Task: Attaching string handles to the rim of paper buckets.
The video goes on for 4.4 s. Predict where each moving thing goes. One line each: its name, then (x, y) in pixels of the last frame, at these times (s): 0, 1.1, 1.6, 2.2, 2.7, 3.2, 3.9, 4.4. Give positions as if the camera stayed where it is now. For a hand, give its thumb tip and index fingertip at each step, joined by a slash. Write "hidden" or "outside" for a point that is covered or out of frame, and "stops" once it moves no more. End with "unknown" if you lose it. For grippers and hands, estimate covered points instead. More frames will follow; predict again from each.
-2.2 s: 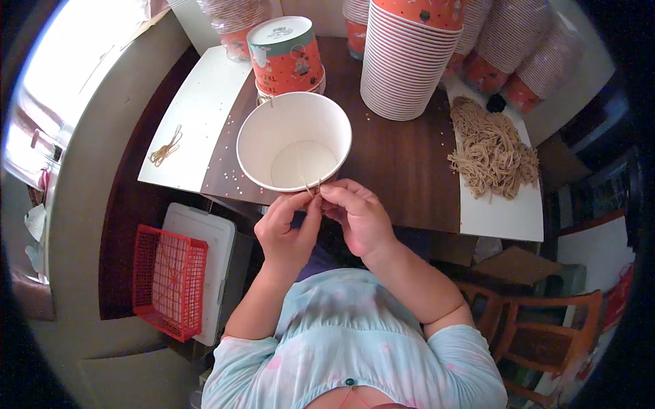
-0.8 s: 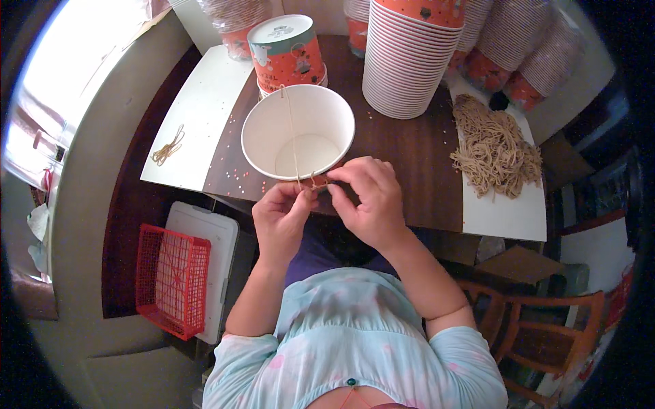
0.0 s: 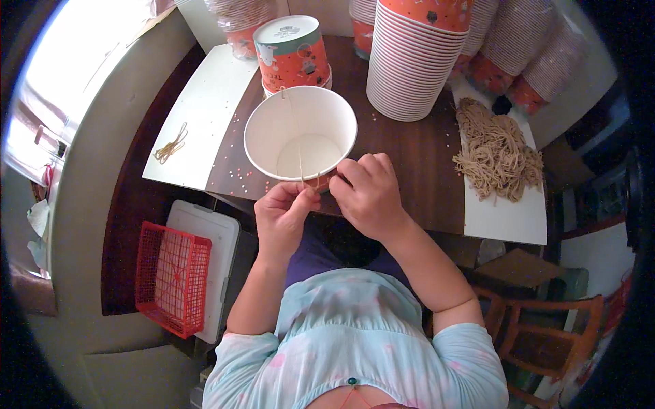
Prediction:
orange paper bucket with white inside: (300, 135) (306, 131) (322, 123) (244, 45) (299, 50) (292, 52) stops
tan twine string: (301, 171) (277, 166) (303, 163) (292, 135) hidden hidden hidden hidden
orange paper bucket with white inside: (426, 13) (426, 13) (426, 13) (426, 13) (426, 13) outside outside (359, 150)
left hand: (308, 189)/(311, 188) (272, 202)/(275, 205) (295, 210)/(292, 213) (236, 75)/(200, 40) (303, 63)/(268, 35) (416, 35)/(370, 7) (405, 43)/outside (356, 204)/(363, 197)
right hand: (336, 189)/(343, 190) (326, 184)/(325, 179) (348, 95)/(359, 65) (328, 65)/(313, 8) (317, 64)/(327, 43) outside unknown

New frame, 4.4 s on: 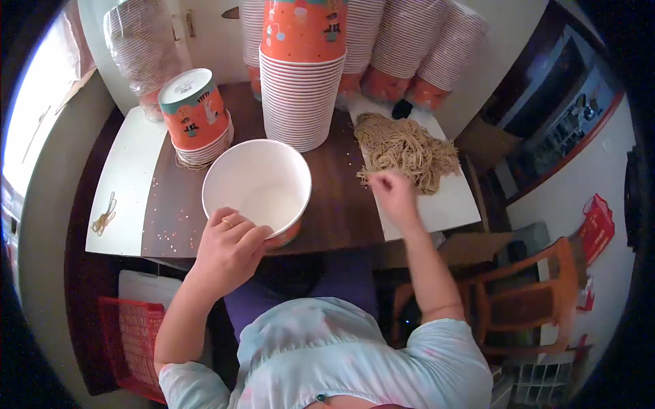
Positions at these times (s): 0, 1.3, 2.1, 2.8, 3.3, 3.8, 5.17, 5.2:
tan twine string: hidden (357, 92) (344, 181) (301, 292) (298, 265) (301, 270) (315, 227) (314, 228)
left hand: (265, 241)/(268, 234) (260, 189)/(256, 166) (344, 230)/(345, 208) (307, 275)/(313, 287) (280, 260)/(294, 280) (291, 274)/(298, 279) (222, 176)/(221, 174) (220, 177)/(220, 175)
right hand: (371, 180)/(374, 179) (381, 56)/(379, 64) (355, 171)/(349, 179) (320, 290)/(296, 222) (305, 265)/(304, 258) (308, 270)/(305, 263) (289, 164)/(292, 160) (288, 167)/(292, 163)

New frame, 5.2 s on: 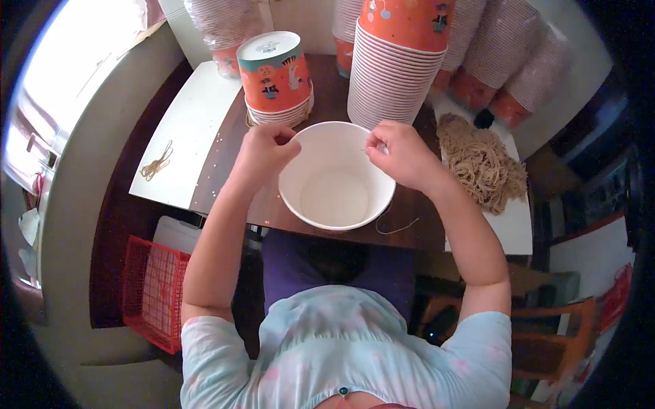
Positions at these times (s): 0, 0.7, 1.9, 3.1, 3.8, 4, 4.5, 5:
orange paper bucket with white inside: (337, 176) (337, 186) (353, 204) (352, 208) (357, 165) (364, 171) (360, 169) (360, 166)
tan twine string: (382, 220) (394, 229) (417, 219) (378, 166) (412, 171) (324, 216) (328, 221) (334, 213)
left hand: (295, 146)/(294, 145) (305, 145)/(299, 148) (281, 142)/(279, 142) (287, 201)/(291, 192) (286, 202)/(295, 205) (301, 221)/(307, 224) (324, 243)/(319, 239) (324, 229)/(330, 210)
right hand: (370, 152)/(374, 148) (370, 156)/(375, 157) (359, 149)/(363, 144) (306, 195)/(304, 194) (349, 218)/(343, 206) (326, 248)/(316, 240) (326, 237)/(329, 235) (336, 237)/(340, 232)

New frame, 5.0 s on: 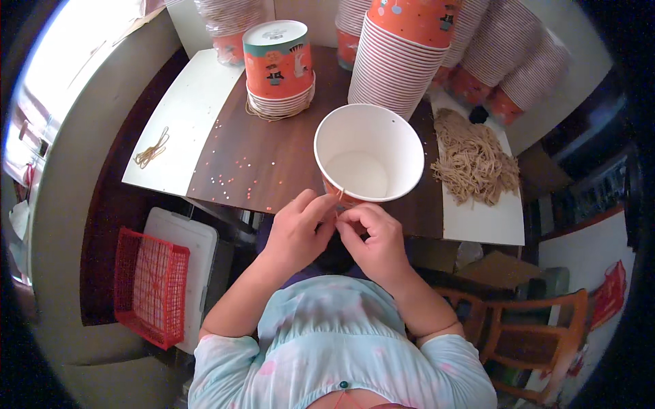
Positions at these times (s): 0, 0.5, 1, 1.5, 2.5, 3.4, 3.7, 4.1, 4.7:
orange paper bucket with white inside: (367, 153) (324, 142) (297, 147) (301, 144) (308, 143) (303, 146) (299, 146) (294, 147) (299, 148)
tan twine string: (339, 200) (328, 200) (316, 199) (315, 202) (318, 200) (313, 198) (313, 197) (312, 199) (305, 217)
left hand: (328, 217)/(336, 197) (324, 201)/(331, 203) (314, 202)/(315, 203) (311, 203)/(314, 200) (312, 213)/(310, 201) (307, 207)/(303, 205) (305, 205)/(302, 204) (307, 208)/(307, 202) (305, 237)/(306, 239)
right hand: (342, 224)/(345, 219) (336, 203)/(335, 192) (328, 197)/(318, 195) (329, 193)/(320, 192) (331, 195)/(323, 194) (332, 193)/(333, 189) (333, 193)/(343, 186) (335, 189)/(345, 182) (313, 229)/(307, 218)

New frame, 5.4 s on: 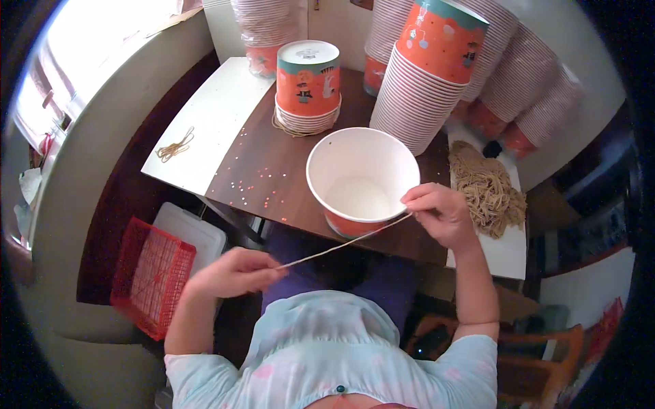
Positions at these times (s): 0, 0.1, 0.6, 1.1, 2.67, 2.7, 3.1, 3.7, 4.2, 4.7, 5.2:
orange paper bucket with white inside: (362, 180) (374, 181) (378, 174) (378, 174) (378, 174) (378, 174) (378, 179) (377, 176) (382, 158) (383, 170) (384, 185)
tan twine string: (346, 243) (338, 242) (430, 203) (363, 212) (385, 182) (386, 173) (402, 205) (403, 208) (343, 165) (336, 190) (359, 170)
left hand: (279, 275)/(285, 273) (250, 265)/(253, 274) (355, 196)/(361, 210) (339, 225)/(342, 236) (340, 173)/(338, 157) (337, 157)/(335, 140) (328, 146)/(337, 145) (332, 144)/(340, 144) (336, 172)/(328, 176) (322, 183)/(328, 191) (344, 189)/(348, 190)
right hand: (411, 211)/(413, 206) (421, 210)/(423, 205) (334, 236)/(322, 189) (379, 202)/(379, 205) (369, 183)/(370, 180) (370, 173)/(371, 172) (351, 149)/(353, 153) (347, 145)/(352, 153) (347, 167)/(347, 168) (394, 210)/(392, 189) (346, 188)/(350, 180)

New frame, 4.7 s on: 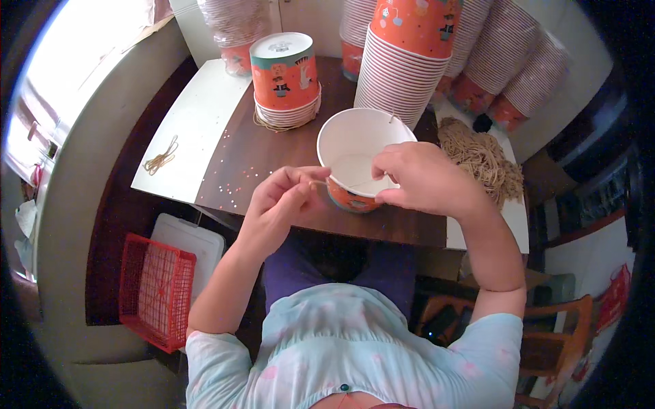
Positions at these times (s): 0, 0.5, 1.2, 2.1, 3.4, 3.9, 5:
orange paper bucket with white inside: (363, 157) (361, 173) (361, 166) (301, 159) (299, 159) (290, 159) (293, 157)
tan twine string: (320, 183) (342, 160) (347, 165) (298, 182) (301, 190) (295, 202) (292, 183)
left hand: (305, 178)/(312, 185) (329, 181)/(334, 181) (317, 203)/(318, 197) (310, 221)/(306, 217) (300, 223)/(298, 218) (296, 215)/(297, 212) (297, 217)/(296, 214)
right hand: (384, 196)/(379, 175) (329, 180)/(333, 171) (334, 206)/(337, 199) (321, 214)/(309, 211) (321, 202)/(313, 205) (320, 216)/(325, 206) (308, 221)/(311, 211)

